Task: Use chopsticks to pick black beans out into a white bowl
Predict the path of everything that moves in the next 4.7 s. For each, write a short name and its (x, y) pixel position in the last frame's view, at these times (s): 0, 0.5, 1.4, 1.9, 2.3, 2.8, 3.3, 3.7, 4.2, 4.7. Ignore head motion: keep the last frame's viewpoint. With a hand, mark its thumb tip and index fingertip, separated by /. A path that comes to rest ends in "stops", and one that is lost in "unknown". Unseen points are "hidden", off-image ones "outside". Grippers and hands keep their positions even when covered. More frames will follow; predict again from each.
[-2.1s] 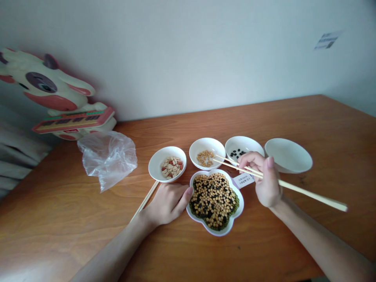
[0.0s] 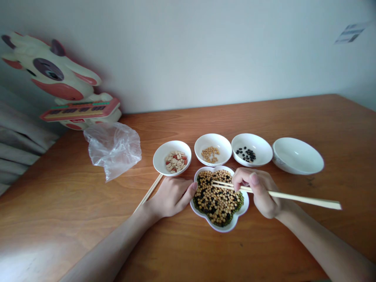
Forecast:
pair of wooden chopsticks: (275, 194) (295, 183) (269, 192) (267, 194) (272, 195) (270, 194) (275, 193) (271, 196) stops
right hand: (252, 178)/(239, 194) (298, 161)/(255, 170) (248, 177)/(236, 193) (243, 179)/(233, 193) (249, 178)/(236, 195) (243, 177)/(236, 193) (252, 176)/(239, 194) (247, 178)/(238, 194) (244, 178)/(236, 194) (247, 177)/(238, 194)

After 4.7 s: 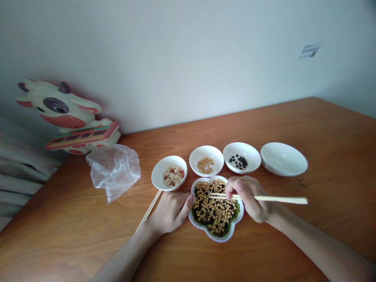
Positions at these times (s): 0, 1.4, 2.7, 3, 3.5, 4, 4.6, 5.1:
pair of wooden chopsticks: (258, 198) (279, 180) (266, 197) (267, 194) (263, 194) (262, 194) (259, 196) (259, 197)
right hand: (236, 185)/(232, 202) (261, 167)/(251, 193) (248, 189)/(241, 211) (249, 186)/(243, 208) (244, 187)/(241, 210) (246, 183)/(240, 208) (246, 186)/(239, 211) (242, 188)/(237, 212)

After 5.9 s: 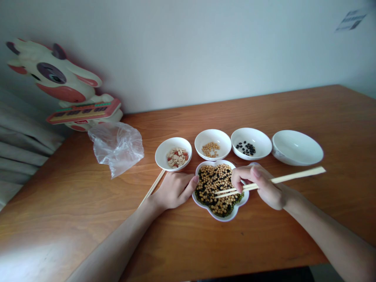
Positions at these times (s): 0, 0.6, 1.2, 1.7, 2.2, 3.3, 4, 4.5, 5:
pair of wooden chopsticks: (270, 182) (270, 182) (270, 181) (308, 168) (315, 163) (280, 180) (280, 177) (276, 177) (290, 168)
right hand: (255, 170)/(243, 195) (254, 170)/(243, 194) (254, 170)/(246, 194) (330, 142)/(275, 169) (357, 138)/(287, 158) (269, 169)/(248, 189) (268, 165)/(248, 186) (262, 162)/(246, 187) (295, 143)/(255, 161)

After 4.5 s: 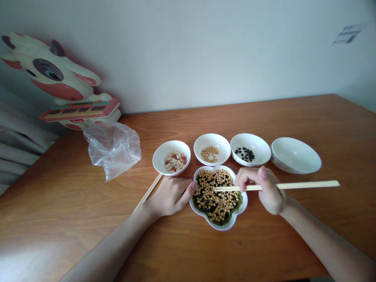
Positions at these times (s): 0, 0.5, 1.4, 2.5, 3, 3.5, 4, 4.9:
pair of wooden chopsticks: (276, 186) (290, 178) (274, 191) (271, 192) (273, 191) (322, 167) (307, 184) (293, 184)
right hand: (262, 171)/(245, 195) (296, 153)/(255, 168) (261, 179)/(242, 197) (258, 179)/(239, 197) (261, 177)/(242, 198) (347, 141)/(287, 167) (284, 168)/(261, 185) (278, 165)/(257, 193)

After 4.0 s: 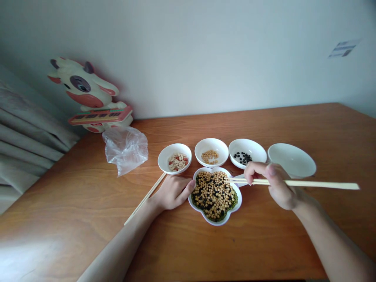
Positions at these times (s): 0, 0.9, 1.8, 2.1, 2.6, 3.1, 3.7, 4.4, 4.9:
pair of wooden chopsticks: (291, 183) (278, 183) (264, 192) (257, 188) (254, 209) (250, 201) (301, 182) (274, 192) (255, 206)
right hand: (270, 168)/(253, 185) (264, 166)/(248, 191) (249, 179)/(236, 201) (237, 177)/(228, 196) (232, 201)/(223, 210) (236, 186)/(222, 205) (335, 172)/(269, 177) (279, 174)/(246, 191) (239, 190)/(223, 206)

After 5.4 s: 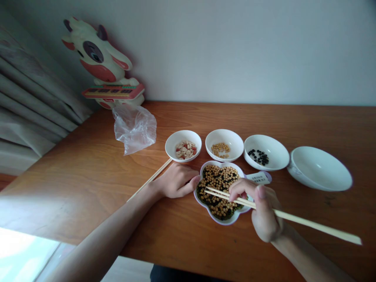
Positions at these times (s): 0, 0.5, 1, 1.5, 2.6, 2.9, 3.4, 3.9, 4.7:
pair of wooden chopsticks: (275, 213) (321, 190) (283, 217) (283, 215) (277, 216) (276, 214) (275, 225) (265, 219) (249, 243)
right hand: (261, 190)/(234, 205) (338, 169)/(282, 169) (264, 198)/(238, 212) (266, 195)/(239, 210) (259, 195)/(233, 207) (259, 193)/(234, 208) (259, 208)/(231, 213) (243, 197)/(226, 212) (224, 245)/(218, 224)

